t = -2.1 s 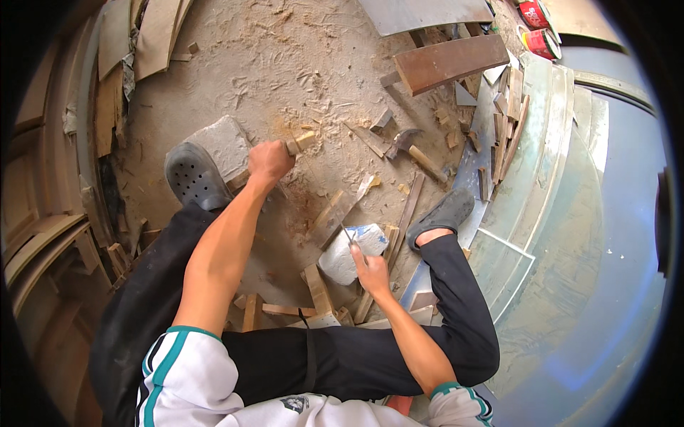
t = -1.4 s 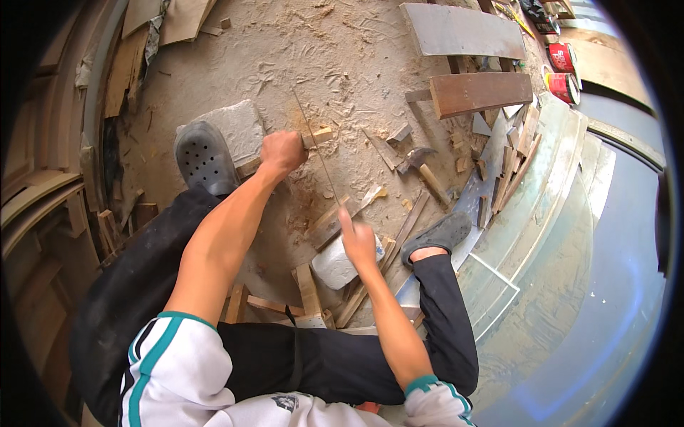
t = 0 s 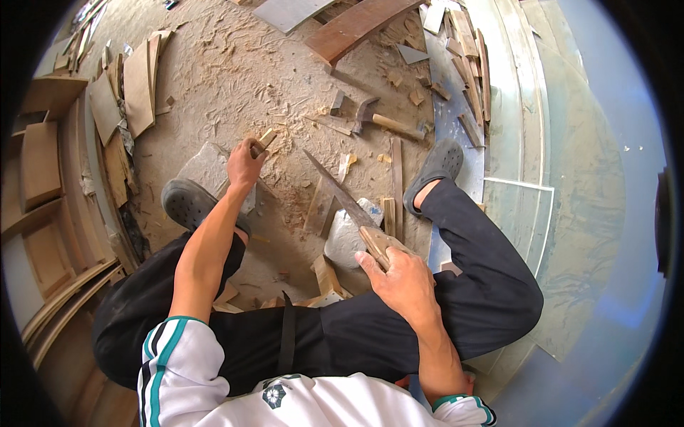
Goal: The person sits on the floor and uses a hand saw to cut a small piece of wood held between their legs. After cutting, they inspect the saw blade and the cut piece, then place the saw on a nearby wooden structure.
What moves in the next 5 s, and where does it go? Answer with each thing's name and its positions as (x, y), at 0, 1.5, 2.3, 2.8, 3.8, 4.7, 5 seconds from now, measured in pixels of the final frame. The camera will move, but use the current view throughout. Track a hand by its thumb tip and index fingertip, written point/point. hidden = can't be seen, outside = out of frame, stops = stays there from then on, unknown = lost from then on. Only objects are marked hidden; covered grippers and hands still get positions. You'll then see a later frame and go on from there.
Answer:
hand saw with wooden handle: (353, 208) (285, 174) (288, 180) (282, 177) (281, 170) (309, 193) (289, 171)
left hand: (267, 152)/(256, 140) (262, 143)/(252, 153) stops
right hand: (362, 257)/(392, 269) (316, 216)/(330, 219) (314, 213)/(321, 214) (310, 211)/(324, 218) (303, 198)/(315, 203) (339, 231)/(348, 237) (314, 202)/(322, 206)

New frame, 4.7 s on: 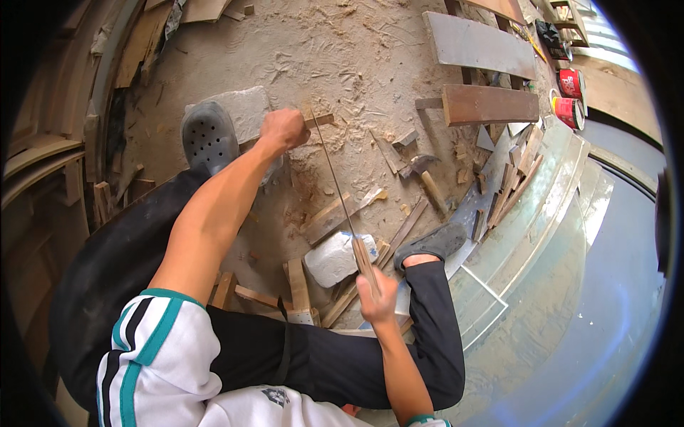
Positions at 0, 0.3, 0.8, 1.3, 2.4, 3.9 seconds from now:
hand saw with wooden handle: (348, 219) (337, 180) (345, 211) (343, 214) (334, 170) (345, 202)
right hand: (359, 274)/(361, 280) (344, 227)/(347, 233) (354, 260)/(354, 260) (358, 261)/(355, 260) (341, 213)/(341, 214) (352, 245)/(352, 246)

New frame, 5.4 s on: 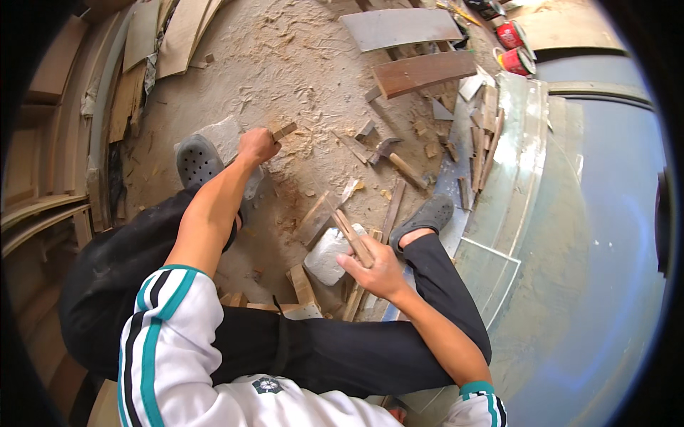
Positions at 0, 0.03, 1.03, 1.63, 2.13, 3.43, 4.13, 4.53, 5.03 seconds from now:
hand saw with wooden handle: (333, 213) (332, 212) (322, 215) (319, 212) (302, 182) (309, 191) (313, 194) (320, 218) (318, 210)
long narrow wooden stick: (231, 164) (230, 163) (231, 176) stops
left hand: (277, 144)/(267, 143) (277, 145)/(268, 145) (271, 156)/(265, 163) stops
right hand: (342, 257)/(353, 258) (340, 257)/(352, 259) (335, 246)/(340, 257) (332, 241)/(335, 255) (322, 223)/(324, 234) (325, 238)/(327, 247) (327, 234)/(331, 242) (330, 246)/(332, 253) (330, 237)/(329, 256)

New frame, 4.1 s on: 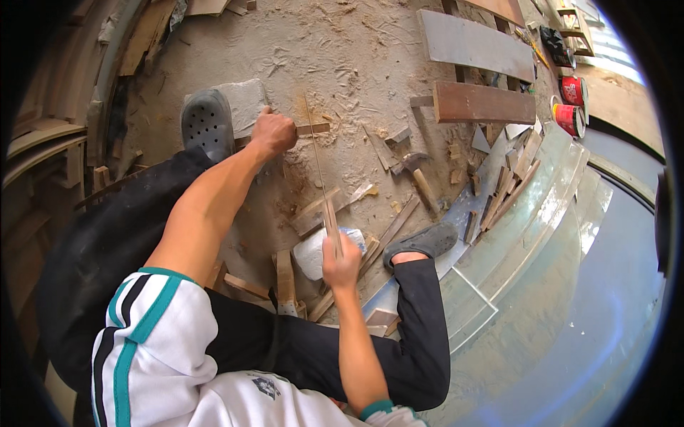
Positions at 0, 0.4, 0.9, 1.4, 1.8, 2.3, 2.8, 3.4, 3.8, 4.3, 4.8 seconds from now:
hand saw with wooden handle: (324, 192) (324, 221) (323, 211) (325, 221) (325, 219) (317, 154) (314, 170) (318, 195) (320, 202) (328, 208) (318, 191)
right hand: (326, 240)/(328, 247) (326, 255)/(326, 261) (329, 245)/(322, 261) (328, 249)/(326, 276) (329, 238)/(325, 264) (326, 191)/(324, 223) (321, 207)/(317, 225) (320, 217)/(318, 242) (322, 232)/(321, 258) (337, 243)/(332, 264) (322, 218)/(317, 241)

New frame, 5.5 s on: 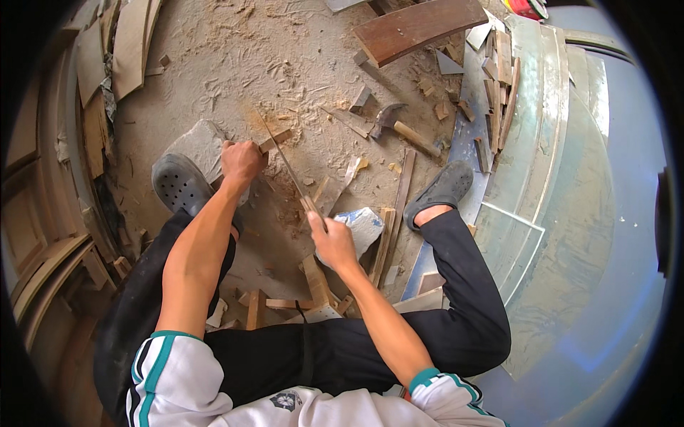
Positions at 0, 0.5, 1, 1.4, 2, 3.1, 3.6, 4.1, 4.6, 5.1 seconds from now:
hand saw with wooden handle: (297, 187) (309, 194) (362, 226) (350, 200) (356, 196) (350, 189) (329, 184) (297, 147) (272, 178) (373, 185)
long narrow wooden stick: (217, 184) (215, 183) (215, 179) (233, 154) (224, 158) (195, 151) (148, 123) hidden hidden hidden
left hand: (263, 151)/(251, 156) (262, 152)/(250, 158) (276, 145)/(267, 128) (279, 140)/(276, 136) (270, 142)/(264, 144) (251, 99)/(241, 106) (186, 47)/(175, 66) unknown
right hand: (315, 216)/(320, 234) (326, 225)/(333, 246) (385, 278)/(395, 292) (366, 249)/(374, 263) (366, 244)/(375, 257) (355, 234)/(364, 243) (333, 223)/(343, 237) (299, 202)/(299, 217) (275, 225)/(270, 232) (370, 217)/(341, 223)

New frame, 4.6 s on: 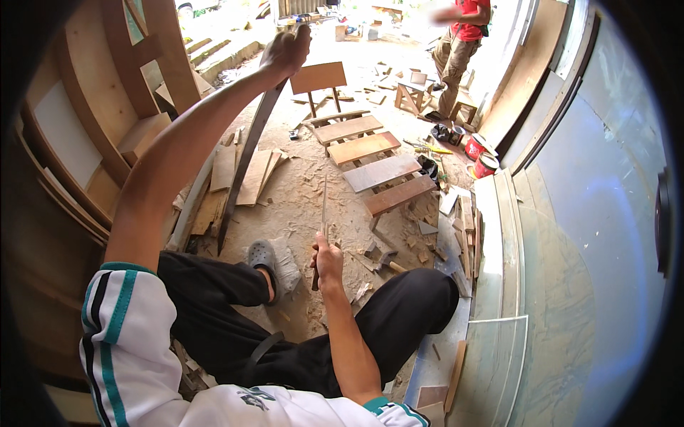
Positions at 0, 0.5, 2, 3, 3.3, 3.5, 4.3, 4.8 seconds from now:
hand saw with wooden handle: (323, 224) (332, 234) (141, 296) (175, 216) (219, 222) (275, 241) (250, 233) (250, 233)
long narrow wooden stick: (250, 144) (404, 83) (232, 186) (226, 225) (226, 226) (232, 230) (243, 239) (283, 263)
left hand: (306, 31)/(302, 57) (423, 84)/(401, 110) (137, 120)/(151, 122) (130, 198)/(140, 193) (132, 200)/(136, 199) (134, 202)/(131, 206) (130, 214)/(134, 218) (142, 224)/(149, 227)
right hand: (320, 233)/(315, 247) (351, 230)/(343, 244) (375, 257)/(369, 270) (323, 295)/(343, 289) (346, 295)/(351, 287) (377, 293)/(379, 290) (356, 260)/(361, 267) (309, 275)/(296, 270)

